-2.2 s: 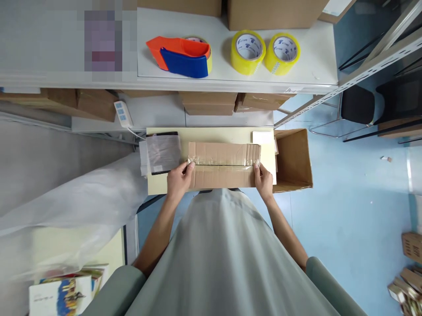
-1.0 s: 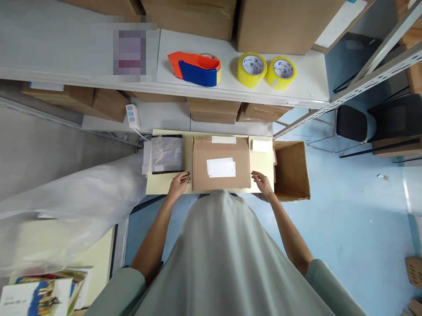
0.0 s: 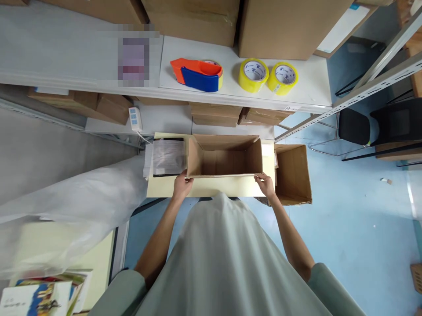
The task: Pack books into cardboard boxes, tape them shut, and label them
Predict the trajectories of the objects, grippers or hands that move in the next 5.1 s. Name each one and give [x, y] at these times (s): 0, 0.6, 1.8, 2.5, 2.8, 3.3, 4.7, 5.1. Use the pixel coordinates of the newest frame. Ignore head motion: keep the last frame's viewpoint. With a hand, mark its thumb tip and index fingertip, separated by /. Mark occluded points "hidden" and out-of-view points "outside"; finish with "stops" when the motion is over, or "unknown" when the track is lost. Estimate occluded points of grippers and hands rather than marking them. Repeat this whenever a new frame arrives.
cardboard box with white labels: [225, 156] [228, 155] [226, 167] stops
dark book in white foam wrap: [168, 157] [168, 157] [168, 157] [170, 158] [170, 158] [170, 159] [171, 140] [234, 149]
left hand: [193, 176]/[195, 170] [198, 165]/[200, 159] [198, 181]/[191, 164] [148, 166]/[146, 164] [152, 163]/[151, 164] [160, 162]/[161, 164] [156, 141]/[144, 133] [217, 147]/[221, 141]
right hand: [254, 174]/[254, 180] [265, 164]/[260, 161] [251, 173]/[253, 165] [152, 175]/[154, 165] [166, 167]/[173, 161] [180, 161]/[187, 159] [189, 153]/[202, 151] [250, 158]/[255, 151]

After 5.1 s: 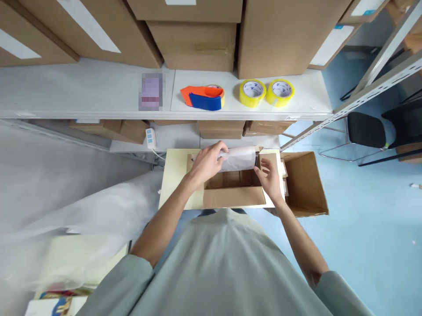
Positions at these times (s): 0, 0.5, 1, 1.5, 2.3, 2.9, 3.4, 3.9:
cardboard box with white labels: [233, 180] [233, 180] [233, 180] [233, 180] [232, 171] [232, 167] [232, 170] [226, 176]
dark book in white foam wrap: [237, 159] [238, 174] [236, 170] [230, 169] [230, 169] [230, 169] hidden hidden
left hand: [222, 158]/[225, 153] [230, 171]/[234, 168] [230, 172]/[236, 165] [205, 174]/[200, 164] [222, 204]/[218, 176] [217, 172]/[203, 149] [210, 174]/[211, 166] [203, 179]/[203, 171]
right hand: [255, 166]/[260, 160] [265, 172]/[265, 167] [271, 174]/[273, 169] [274, 172]/[278, 167] [252, 195]/[248, 177] [253, 169]/[265, 152] [256, 170]/[256, 167] [249, 176]/[250, 173]

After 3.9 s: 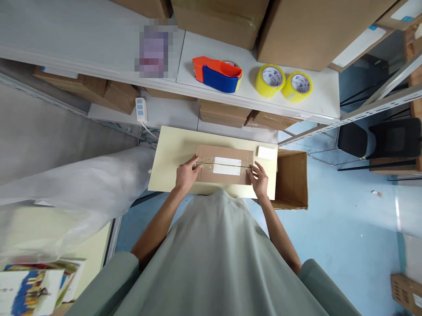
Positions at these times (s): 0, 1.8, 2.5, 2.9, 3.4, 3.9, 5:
orange and blue tape dispenser: [218, 75] [207, 86] [198, 156] [198, 165] [201, 163] [182, 158] [179, 163]
left hand: [201, 165]/[202, 157] [159, 126]/[166, 125] [160, 154]/[168, 146] [171, 156]/[177, 159] [176, 159]/[180, 162] [197, 158]/[197, 163] [205, 167]/[207, 158]
right hand: [249, 169]/[249, 165] [205, 97]/[221, 87] [197, 170]/[210, 154] [196, 176]/[209, 158] [199, 166]/[227, 169] [180, 160]/[209, 162] [178, 164]/[204, 164]

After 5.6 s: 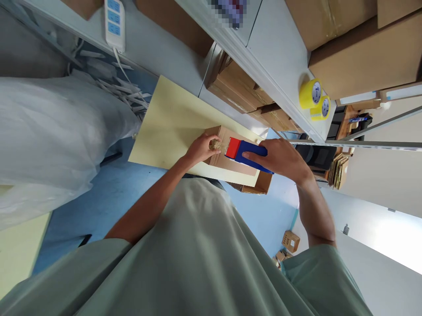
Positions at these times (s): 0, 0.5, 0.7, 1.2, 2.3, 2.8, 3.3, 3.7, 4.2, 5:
orange and blue tape dispenser: [245, 152] [250, 158] [245, 158] [242, 157] [259, 162] [260, 165] [262, 160] [265, 157] [253, 172] [247, 183]
left hand: [218, 151]/[219, 142] [217, 153]/[218, 138] [217, 152]/[216, 138] [212, 143]/[206, 144] [213, 141]/[208, 145] [213, 141]/[208, 148] [214, 142]/[209, 148] [214, 143]/[210, 148] [198, 155]/[196, 149] [194, 173]/[192, 170]
right hand: [242, 152]/[261, 160] [248, 157]/[259, 162] [244, 157]/[251, 156] [241, 158]/[244, 155] [260, 164]/[260, 166] [260, 166]/[260, 168] [261, 162]/[259, 166] [266, 154]/[263, 163] [255, 173]/[246, 173] unknown

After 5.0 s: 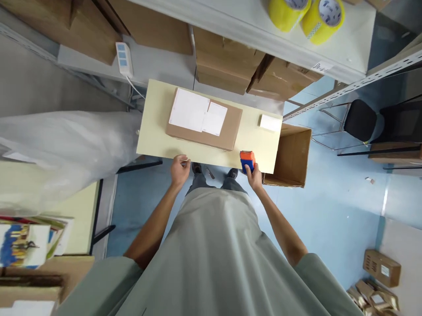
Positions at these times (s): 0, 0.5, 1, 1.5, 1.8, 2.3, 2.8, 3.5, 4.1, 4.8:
orange and blue tape dispenser: [250, 165] [250, 173] [253, 177] [251, 176] [248, 177] [246, 180] [258, 166] [254, 155] [257, 160] [231, 163]
left hand: [189, 160]/[187, 157] [238, 176]/[240, 171] [246, 180]/[245, 175] [244, 180]/[240, 174] [242, 180]/[240, 175] [236, 177]/[233, 177] [219, 160]/[217, 161] [217, 146]/[215, 146] [228, 137]/[226, 144] [209, 143]/[202, 141]

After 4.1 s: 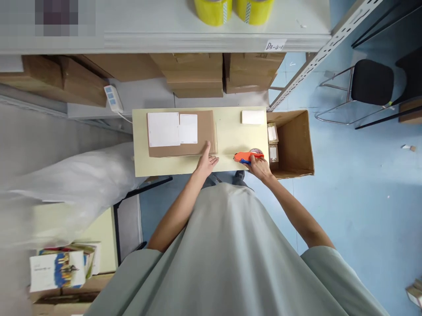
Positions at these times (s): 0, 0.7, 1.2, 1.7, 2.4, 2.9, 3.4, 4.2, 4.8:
cardboard box with white labels: [182, 133] [180, 136] [184, 130] [188, 129] [180, 142] [179, 139] [181, 139] [184, 140] [188, 141]
orange and blue tape dispenser: [249, 158] [222, 167] [229, 163] [243, 137] [202, 162] [222, 165] [227, 154] [223, 171] [233, 151]
left hand: [210, 142]/[214, 149] [191, 153]/[187, 153] [192, 153]/[183, 148] [193, 155]/[184, 147] [190, 132]/[166, 122] [208, 139]/[185, 120] [210, 150]/[195, 125] [207, 163]/[211, 148] [213, 165]/[215, 156]
right hand: [244, 163]/[250, 157] [221, 174]/[224, 165] [227, 170]/[230, 162] [239, 143]/[244, 137] [207, 165]/[203, 165] [222, 171]/[224, 166] [226, 158]/[229, 153] [229, 174]/[226, 171] [234, 155]/[235, 151]

